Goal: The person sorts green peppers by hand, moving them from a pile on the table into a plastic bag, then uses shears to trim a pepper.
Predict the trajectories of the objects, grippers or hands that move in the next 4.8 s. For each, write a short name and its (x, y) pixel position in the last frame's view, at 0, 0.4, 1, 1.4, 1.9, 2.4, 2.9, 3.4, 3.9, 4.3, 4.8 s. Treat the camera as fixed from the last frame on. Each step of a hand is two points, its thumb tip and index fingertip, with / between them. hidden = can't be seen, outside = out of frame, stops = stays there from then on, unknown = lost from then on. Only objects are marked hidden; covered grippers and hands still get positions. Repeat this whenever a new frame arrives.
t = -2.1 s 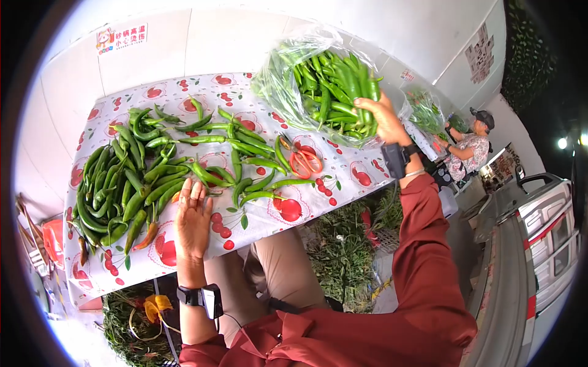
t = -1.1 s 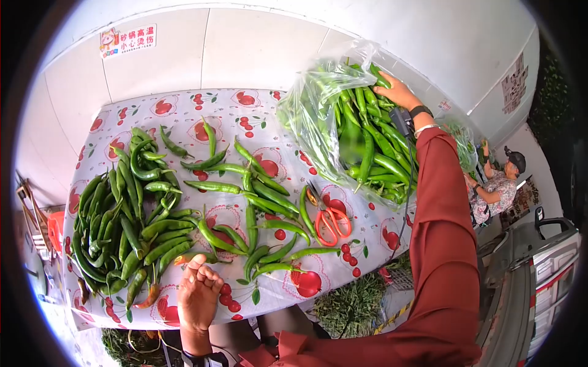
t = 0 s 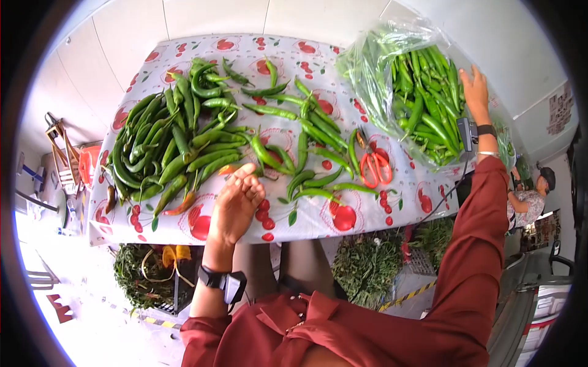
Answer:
red-handled shears: (372, 163) (372, 163) (372, 163) (372, 163) (372, 163) (372, 163) (372, 163) (372, 163) (372, 163) (372, 163) (370, 151)
small curved green pepper: (352, 150) (352, 150) (352, 150) (352, 150) (352, 150) (352, 150) (352, 150) (352, 150) (348, 153) (325, 147) (327, 145)
slender light green pepper: (315, 193) (315, 193) (315, 193) (315, 193) (315, 193) (315, 193) (301, 194) (297, 194) (292, 178) stops
left hand: (236, 181)/(251, 166) (227, 187)/(241, 189) (240, 199)/(236, 209) (238, 199)/(235, 208) (238, 199)/(233, 210) stops
right hand: (459, 68)/(471, 66) (375, 194)/(380, 180) (370, 204)/(369, 196) (370, 205)/(369, 196) (370, 205)/(369, 196) (348, 206)/(363, 185) (311, 183)/(313, 166) (309, 201)/(315, 190) (340, 150)/(349, 143) (322, 155)/(325, 147) (369, 149)/(374, 143)

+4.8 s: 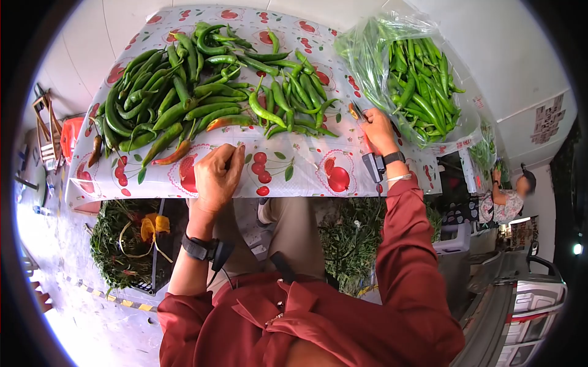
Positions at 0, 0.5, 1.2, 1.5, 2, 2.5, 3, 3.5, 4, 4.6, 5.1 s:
red-handled shears: (362, 123) (360, 123) (374, 134) stops
bunch of green peppers: hidden hidden hidden hidden (334, 91) (288, 51) (267, 60) (284, 46) (372, 46) (469, 106) (481, 109)
right hand: (361, 121)/(366, 117) (352, 119)/(357, 120) (349, 135)/(348, 134) (315, 99)/(320, 94) (342, 106)/(345, 104) (301, 56)/(296, 45) (273, 74)/(274, 49) (284, 65)/(291, 48) (363, 57)/(365, 50) (467, 101)/(463, 95) (473, 105)/(478, 107)

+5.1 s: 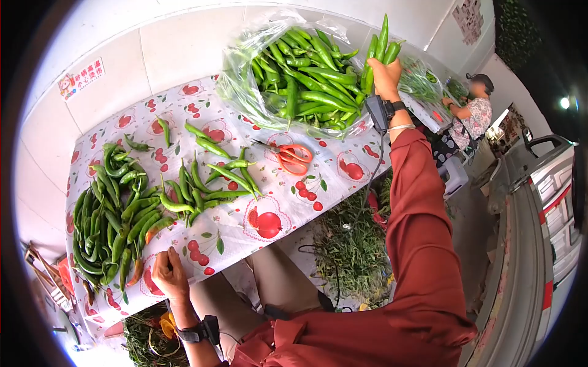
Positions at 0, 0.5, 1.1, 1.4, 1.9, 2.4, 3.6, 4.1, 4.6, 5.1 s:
bunch of green peppers: (380, 55) (360, 66) (356, 65) (353, 60) hidden hidden hidden hidden hidden hidden
left hand: (169, 250)/(171, 261) (170, 250)/(171, 262) (170, 249)/(172, 262) (170, 249)/(171, 263) (172, 251)/(172, 263) (174, 251)/(173, 262) (168, 260)/(167, 272) (151, 261)/(150, 272) stops
right hand: (369, 58)/(377, 55) (354, 66)/(363, 63) (352, 66)/(355, 60) (345, 66)/(353, 62) (358, 62)/(365, 51) (201, 112)/(191, 100) (147, 189)/(140, 182) (115, 152)/(115, 132) (123, 161)/(113, 146) (140, 175)/(127, 172)

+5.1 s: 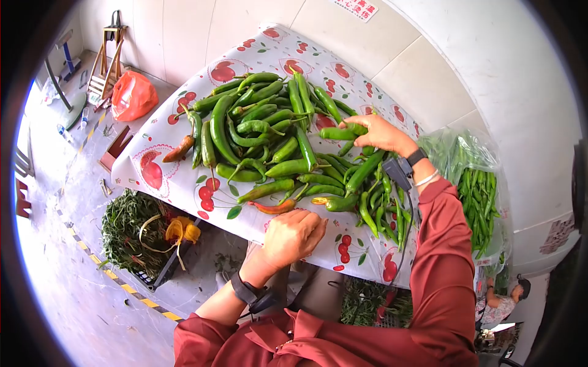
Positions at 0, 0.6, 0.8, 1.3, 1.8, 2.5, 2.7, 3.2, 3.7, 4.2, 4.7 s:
bunch of green peppers: (300, 96) (298, 90) (301, 95) (344, 76) (354, 85) (445, 187) (477, 203) (492, 203) (495, 208) hidden hidden
left hand: (325, 223)/(309, 230) (323, 223)/(310, 230) (324, 224)/(309, 230) (324, 226)/(309, 231) (324, 224)/(310, 230) (318, 217)/(308, 227) (319, 215)/(308, 225) (312, 210)/(303, 220) (320, 212)/(309, 224) (319, 215)/(308, 224) (321, 218)/(308, 226)
right hand: (357, 145)/(343, 125) (293, 109)/(304, 100) (306, 115)/(310, 110) (341, 99)/(347, 90) (345, 96)/(348, 87) (433, 203)/(438, 192) (465, 214)/(473, 206) (486, 208)/(500, 206) (487, 212)/(502, 205) (403, 184)/(403, 168) (371, 173)/(358, 158)

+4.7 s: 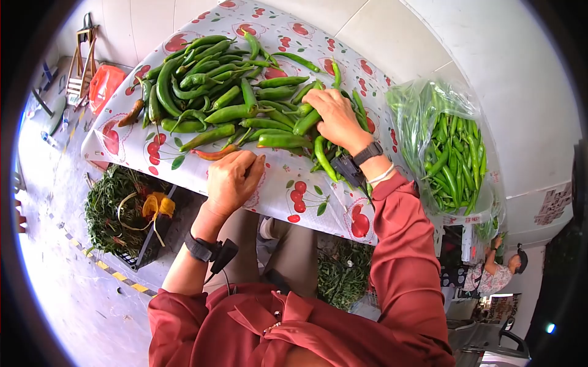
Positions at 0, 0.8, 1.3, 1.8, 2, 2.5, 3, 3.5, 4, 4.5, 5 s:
long green pepper: (310, 119) (374, 139) (398, 204) (395, 204) stops
left hand: (262, 159)/(249, 169) (262, 156)/(250, 168) (262, 155)/(250, 166) (262, 155)/(252, 165) (261, 155)/(252, 163) (261, 155)/(251, 164) (36, 195)/(58, 177) (132, 363)/outside outside (163, 313)/(210, 352) (184, 170)/(192, 213)
right hand: (325, 117)/(307, 101) (371, 149)/(380, 140) (391, 202)/(388, 202) stops

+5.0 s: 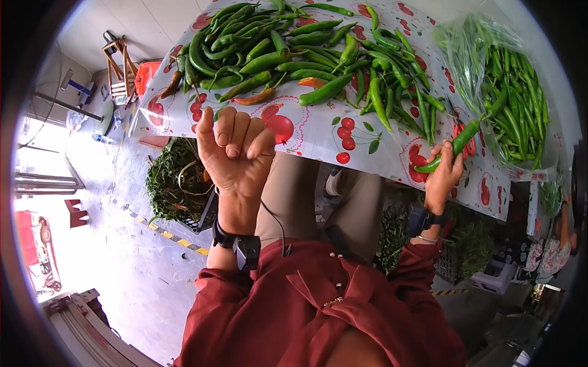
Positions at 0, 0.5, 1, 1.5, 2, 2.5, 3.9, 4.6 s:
long green pepper: (454, 147) (454, 149) (454, 146) (456, 74) (411, 51) (431, 50) (498, 67) (507, 85)
left hand: (205, 105)/(216, 145) (272, 88)/(278, 110) (293, 86)/(290, 103) (296, 90)/(286, 107) (298, 92)/(284, 107) (294, 92)/(283, 109) stops
right hand: (448, 142)/(444, 145) (448, 144)/(446, 145) (442, 143)/(447, 143) (445, 84)/(448, 85) (412, 63)/(415, 54) (423, 66)/(424, 60) (495, 80)/(501, 68) (502, 100)/(505, 88)

